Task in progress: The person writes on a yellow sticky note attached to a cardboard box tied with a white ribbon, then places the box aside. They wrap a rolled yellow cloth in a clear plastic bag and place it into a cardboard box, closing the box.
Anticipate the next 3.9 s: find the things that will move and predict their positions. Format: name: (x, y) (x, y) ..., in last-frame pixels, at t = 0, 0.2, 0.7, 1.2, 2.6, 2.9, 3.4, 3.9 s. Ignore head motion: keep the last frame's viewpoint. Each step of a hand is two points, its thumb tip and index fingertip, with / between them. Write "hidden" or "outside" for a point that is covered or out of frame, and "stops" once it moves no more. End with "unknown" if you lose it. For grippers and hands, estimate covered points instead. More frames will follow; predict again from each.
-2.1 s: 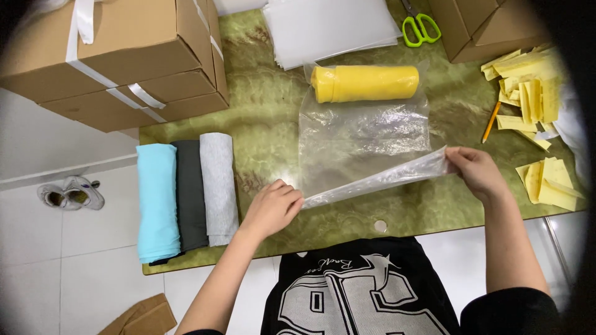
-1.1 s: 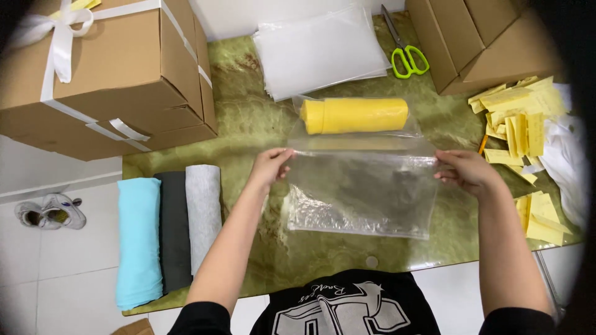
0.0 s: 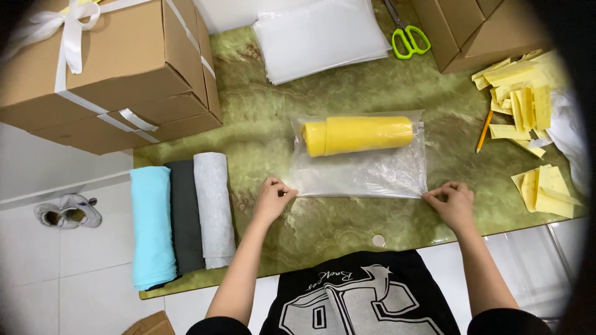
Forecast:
clear plastic bag with rolled yellow cloth: (359, 152) (359, 154) (359, 166) (358, 164) (360, 189) (372, 185) stops
left hand: (298, 192)/(288, 195) (297, 197)/(290, 198) (298, 211)/(291, 214) (298, 188)/(297, 191) (296, 175)/(293, 175) (383, 117)/(380, 111) outside outside
right hand: (424, 195)/(429, 193) (422, 197)/(428, 195) (427, 208)/(433, 209) (420, 183)/(427, 183) (428, 234)/(429, 228) (452, 210)/(448, 208) outside unknown

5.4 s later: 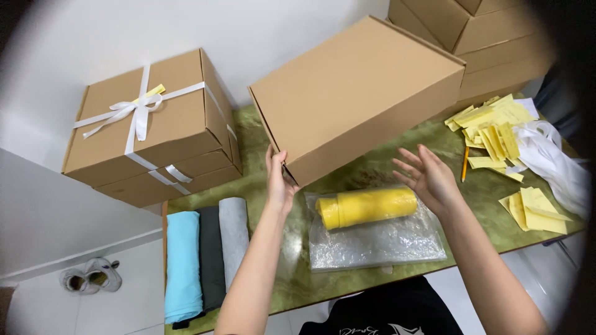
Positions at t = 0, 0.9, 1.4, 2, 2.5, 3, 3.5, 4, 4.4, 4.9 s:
clear plastic bag with rolled yellow cloth: (372, 223) (372, 223) (372, 223) (372, 223) (374, 220) (375, 228) (374, 230) (358, 161) (343, 142) (337, 137)
plain cardboard box with hinged lid: (354, 98) (360, 133) (344, 114) (339, 121) (339, 132) stops
left hand: (283, 149)/(271, 145) (285, 153)/(286, 156) (281, 153)/(280, 158) (272, 184)/(283, 181) (313, 203)/(304, 206) (328, 210)/(318, 218) (325, 213)/(317, 214) (302, 146)/(299, 150) (300, 130)/(292, 137) (291, 142)/(293, 134)
right hand: (422, 146)/(420, 145) (409, 143)/(412, 148) (374, 18)/(374, 27) (351, 74)/(346, 75) (426, 189)/(435, 193) (414, 198)/(415, 211) (423, 207)/(417, 212) (406, 136)/(400, 136) (374, 109)/(379, 113) (388, 56)/(388, 46)

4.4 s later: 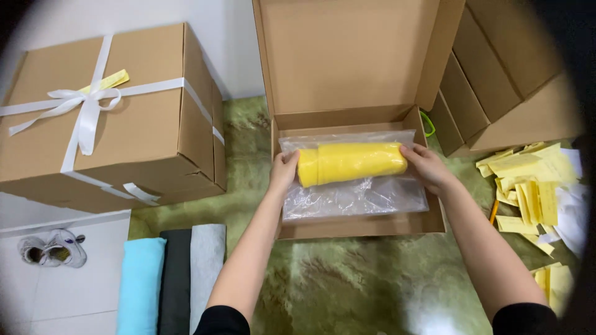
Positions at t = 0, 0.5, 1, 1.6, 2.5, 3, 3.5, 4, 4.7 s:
clear plastic bag with rolled yellow cloth: (353, 173) (347, 172) (341, 178) hidden hidden hidden hidden hidden hidden
plain cardboard box with hinged lid: (356, 135) (356, 135) (346, 148) (359, 183) (349, 196) (348, 197) (347, 196) (364, 202) (369, 220)
left hand: (303, 152)/(292, 154) (290, 167)/(294, 156) (271, 211)/(272, 193) (249, 218)/(255, 209) (274, 228)/(261, 213) (268, 212)/(263, 207) (259, 211)/(260, 203) (227, 206)/(236, 187) (194, 225)/(217, 180)
right hand: (399, 144)/(401, 145) (432, 82)/(435, 68) (430, 101)/(436, 92) (442, 222)/(439, 212) (410, 284)/(414, 253) (430, 220)/(431, 214) (424, 209)/(422, 201) (483, 197)/(468, 207) (524, 169)/(507, 170)

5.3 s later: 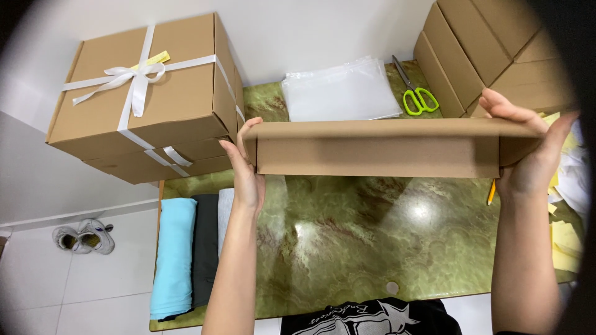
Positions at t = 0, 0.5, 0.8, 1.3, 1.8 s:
plain cardboard box with hinged lid: (380, 149) (377, 146) (382, 147) (384, 181) (380, 190)
left hand: (220, 143)/(260, 123) (269, 149)/(250, 117) (274, 155)/(252, 121) (321, 221)/(298, 185) (335, 245)/(317, 208)
right hand: (574, 117)/(495, 115) (502, 160)/(492, 111) (486, 152)/(518, 109) (471, 211)/(478, 189) (446, 235)/(468, 212)

